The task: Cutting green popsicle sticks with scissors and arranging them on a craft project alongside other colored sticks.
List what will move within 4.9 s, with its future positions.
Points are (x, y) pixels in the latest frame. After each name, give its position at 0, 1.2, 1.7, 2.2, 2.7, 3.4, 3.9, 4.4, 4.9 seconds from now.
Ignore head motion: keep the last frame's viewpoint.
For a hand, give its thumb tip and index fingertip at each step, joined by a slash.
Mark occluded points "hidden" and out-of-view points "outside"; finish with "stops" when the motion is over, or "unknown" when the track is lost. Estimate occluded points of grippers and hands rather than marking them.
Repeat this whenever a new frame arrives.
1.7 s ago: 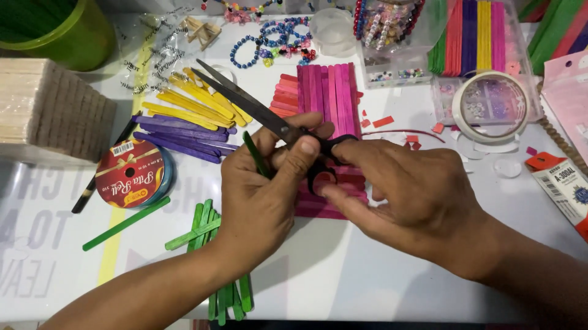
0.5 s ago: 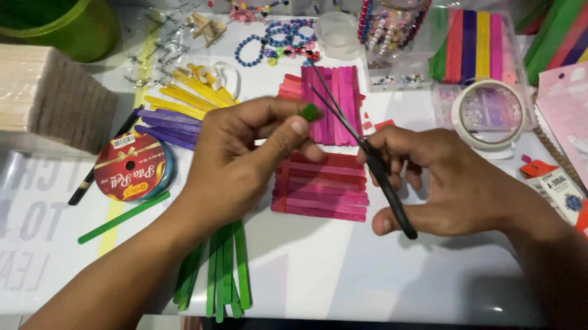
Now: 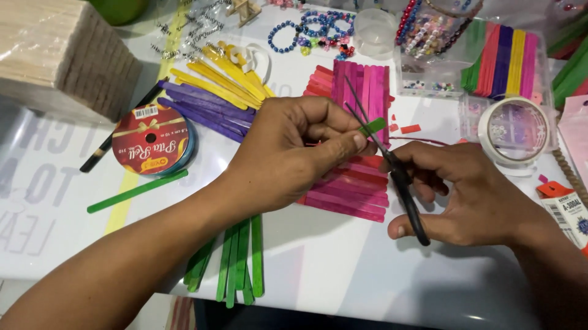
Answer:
black-handled scissors: (388, 158) (423, 162) (455, 112) (447, 121) (450, 110) stops
green popsicle stick: (366, 130) (324, 149) (361, 200) (361, 203) (381, 205) (385, 190) (395, 185) (378, 187) (375, 187)
left hand: (363, 138)/(366, 146) (345, 126)/(339, 123) (377, 177)/(385, 146) (375, 182)/(383, 152) (394, 189)/(382, 148) (351, 212)/(351, 218) (360, 191)/(356, 196) (356, 195)/(353, 205) (356, 196)/(357, 204)
right hand: (386, 234)/(390, 176) (433, 226)/(410, 166) (474, 144)/(478, 123) (462, 163)/(471, 136) (405, 174)/(398, 140) (392, 157)/(392, 142) (399, 149)/(400, 134) (384, 151)/(383, 140) (378, 156)/(379, 145)

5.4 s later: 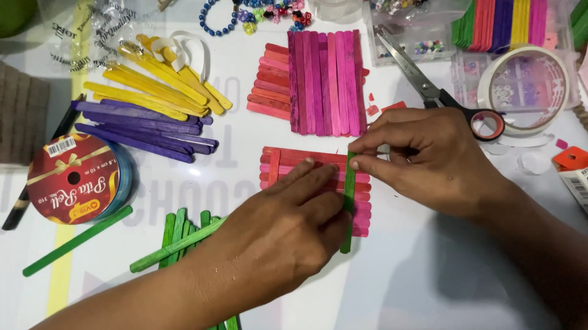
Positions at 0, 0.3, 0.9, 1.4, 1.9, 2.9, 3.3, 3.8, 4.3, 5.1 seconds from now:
left hand: (329, 220)/(338, 215) (329, 225)/(337, 220) (327, 220)/(337, 213) (327, 226)/(342, 217) (323, 228)/(348, 225) (330, 192)/(361, 188) (339, 212)/(342, 202) (334, 206)/(333, 212) (356, 214)/(332, 215) (354, 224)/(341, 210)
right hand: (353, 160)/(355, 152) (352, 163)/(354, 160) (363, 157)/(353, 155) (363, 155)/(352, 156) (358, 175)/(356, 162) (360, 169)/(364, 170) (356, 173)/(360, 168) (359, 168)/(377, 176) (474, 130)/(498, 94) (443, 145)/(469, 107)

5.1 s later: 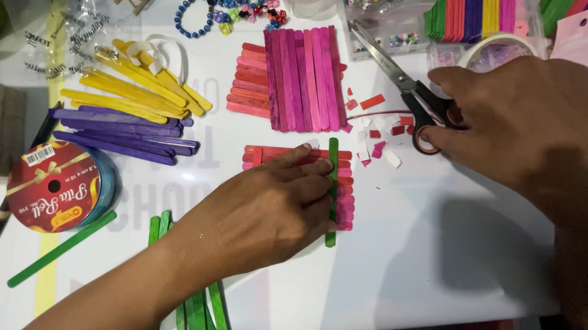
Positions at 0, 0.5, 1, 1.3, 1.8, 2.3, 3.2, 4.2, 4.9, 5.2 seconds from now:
black-handled scissors: (408, 87) (443, 122) (421, 163) (425, 165) (424, 171) (439, 147) (414, 124) (475, 86) (519, 64) (512, 44)
thin red strip: (383, 113) (383, 113) (383, 113) (383, 113) (383, 113) (383, 113) (397, 98) (320, 82) stops
left hand: (337, 215)/(325, 203) (331, 211)/(325, 204) (325, 204)/(326, 205) (324, 204)/(325, 206) (327, 207)/(326, 205) (334, 213)/(324, 206) (332, 211)/(326, 207) (340, 221)/(322, 212) (343, 222)/(323, 212) (343, 217)/(318, 212)
right hand: (424, 134)/(447, 95) (483, 167)/(466, 119) (494, 185)/(443, 150) (495, 193)/(445, 163) (486, 212)/(450, 182) (503, 158)/(476, 130) (451, 152)/(436, 103) (469, 138)/(461, 104) (476, 77)/(527, 76) (500, 70)/(505, 27)

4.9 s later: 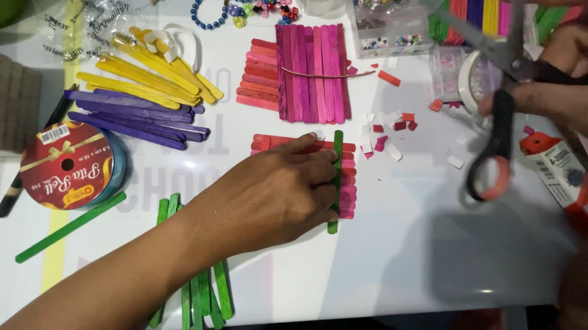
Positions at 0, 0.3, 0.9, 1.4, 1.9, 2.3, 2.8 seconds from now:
black-handled scissors: (514, 66) (508, 46) (448, 134) (395, 129) (395, 131) (391, 136) (399, 147)
left hand: (346, 207)/(327, 198) (346, 202)/(322, 198) (327, 193)/(327, 193) (325, 190)/(337, 186) (332, 194)/(341, 185) (325, 194)/(329, 197) (321, 189)/(328, 190)
right hand: (474, 78)/(521, 78) (496, 71)/(502, 31) (454, 139)/(465, 125) (400, 135)/(408, 130) (403, 130)/(415, 143) (397, 138)/(442, 154) (429, 155)/(428, 157)

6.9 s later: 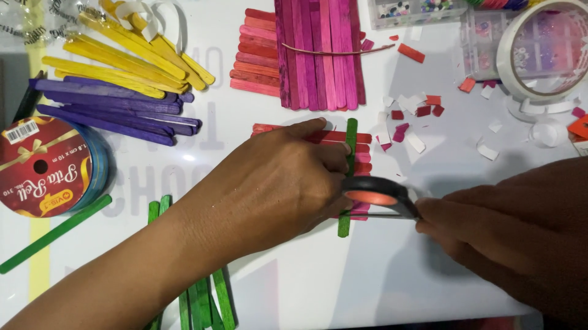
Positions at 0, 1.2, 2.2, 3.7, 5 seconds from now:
black-handled scissors: (411, 214) (419, 216) (515, 163) (526, 93) (485, 128)
green popsicle stick: (349, 174) (349, 175) (350, 175) (349, 185) (353, 151)
left hand: (356, 205)/(347, 191) (315, 177)/(317, 202) (335, 181)/(311, 207) (335, 218)/(319, 186) (358, 173)/(362, 139)
right hand: (436, 229)/(429, 204) (443, 232)/(432, 201) (508, 152)/(495, 147) (388, 119)/(397, 134) (555, 129)/(533, 109)

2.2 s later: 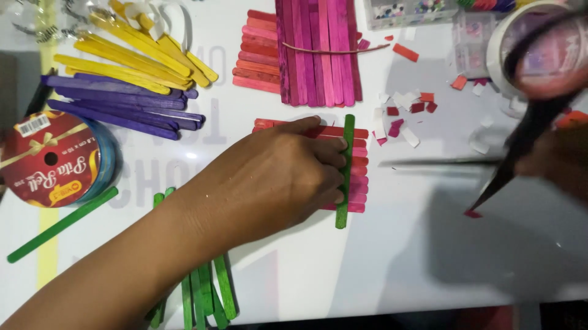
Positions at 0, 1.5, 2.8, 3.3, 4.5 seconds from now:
black-handled scissors: (508, 163) (510, 92) (473, 126) (478, 46) (447, 223)
green popsicle stick: (345, 171) (344, 180) (348, 147) hidden (388, 197)
left hand: (331, 177)/(308, 202) (331, 212)/(316, 181) (353, 167)/(357, 136) (389, 127)/(383, 64) (452, 249)/(404, 230)
right hand: (501, 152)/(489, 148) (382, 118)/(390, 132) (539, 127)/(520, 109) (559, 45)/(544, 13) (499, 72)/(487, 66)

